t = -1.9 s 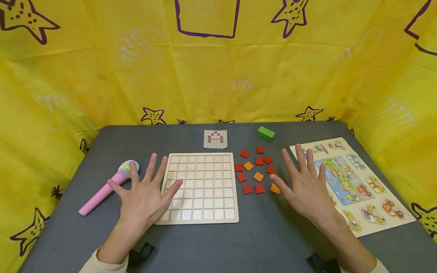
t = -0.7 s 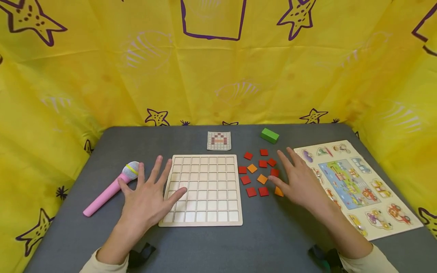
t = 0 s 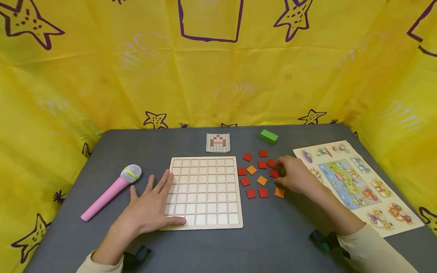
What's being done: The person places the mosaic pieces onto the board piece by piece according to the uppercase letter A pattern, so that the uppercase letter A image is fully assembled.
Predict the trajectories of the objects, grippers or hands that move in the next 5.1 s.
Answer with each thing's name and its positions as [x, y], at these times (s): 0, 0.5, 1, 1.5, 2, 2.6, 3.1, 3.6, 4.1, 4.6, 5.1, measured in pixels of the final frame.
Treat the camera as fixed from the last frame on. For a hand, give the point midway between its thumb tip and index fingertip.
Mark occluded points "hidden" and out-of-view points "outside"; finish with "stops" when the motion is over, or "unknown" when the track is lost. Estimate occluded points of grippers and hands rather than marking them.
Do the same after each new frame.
red square tile: [274, 174] [274, 174] [273, 173] [270, 171] [259, 167] [233, 162] [214, 162] [207, 161] stops
right hand: [273, 175] [273, 176] [274, 175] [270, 173] [257, 169] [231, 164] [212, 164] [205, 163] stops

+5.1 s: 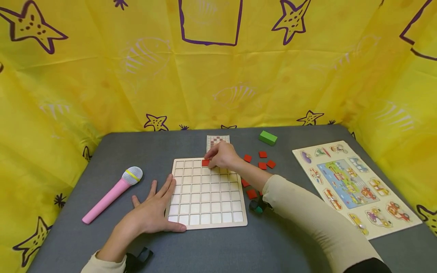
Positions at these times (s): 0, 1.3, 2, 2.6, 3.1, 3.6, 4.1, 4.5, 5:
red square tile: [263, 154] [263, 154] [263, 154] [262, 155] [262, 155] [257, 155] [248, 156] [239, 158] [229, 162]
right hand: [204, 164] [248, 147] [262, 156] [262, 157] [260, 156] [256, 155] [245, 157] [237, 159] [227, 164]

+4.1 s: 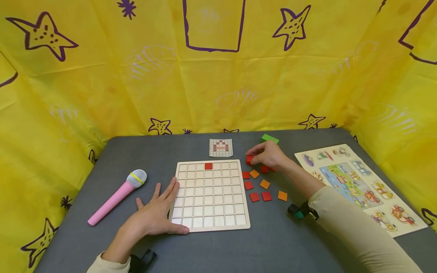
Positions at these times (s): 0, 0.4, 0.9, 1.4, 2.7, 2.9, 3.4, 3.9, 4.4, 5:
red square tile: [250, 159] [242, 160] [232, 164] [223, 169] [217, 172] stops
right hand: [248, 160] [239, 162] [229, 167] [221, 171] [216, 175] [215, 175] [215, 175] [219, 170] [230, 161] [246, 159]

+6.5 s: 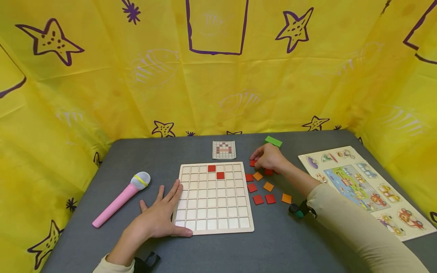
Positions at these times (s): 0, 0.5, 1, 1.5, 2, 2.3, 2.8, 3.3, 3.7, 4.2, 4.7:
red square tile: [253, 163] [252, 163] [248, 162] [237, 165] [221, 169] [213, 172] [205, 174] [203, 176] stops
right hand: [253, 165] [252, 164] [248, 164] [236, 167] [220, 171] [211, 174] [204, 177] [202, 178] stops

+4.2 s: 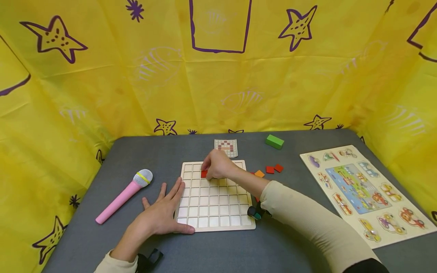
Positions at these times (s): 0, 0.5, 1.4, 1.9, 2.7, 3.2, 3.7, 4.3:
right hand: [202, 176] [202, 177] [218, 168] [235, 168] [249, 175] stops

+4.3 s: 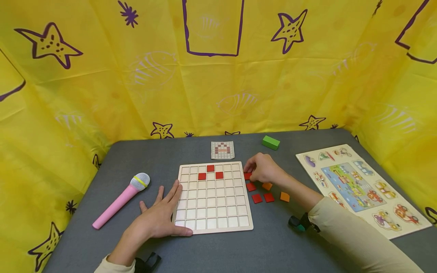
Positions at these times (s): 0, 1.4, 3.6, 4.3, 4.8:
red square tile: [247, 176] [238, 174] [229, 181] stops
right hand: [248, 177] [237, 175] [228, 184] stops

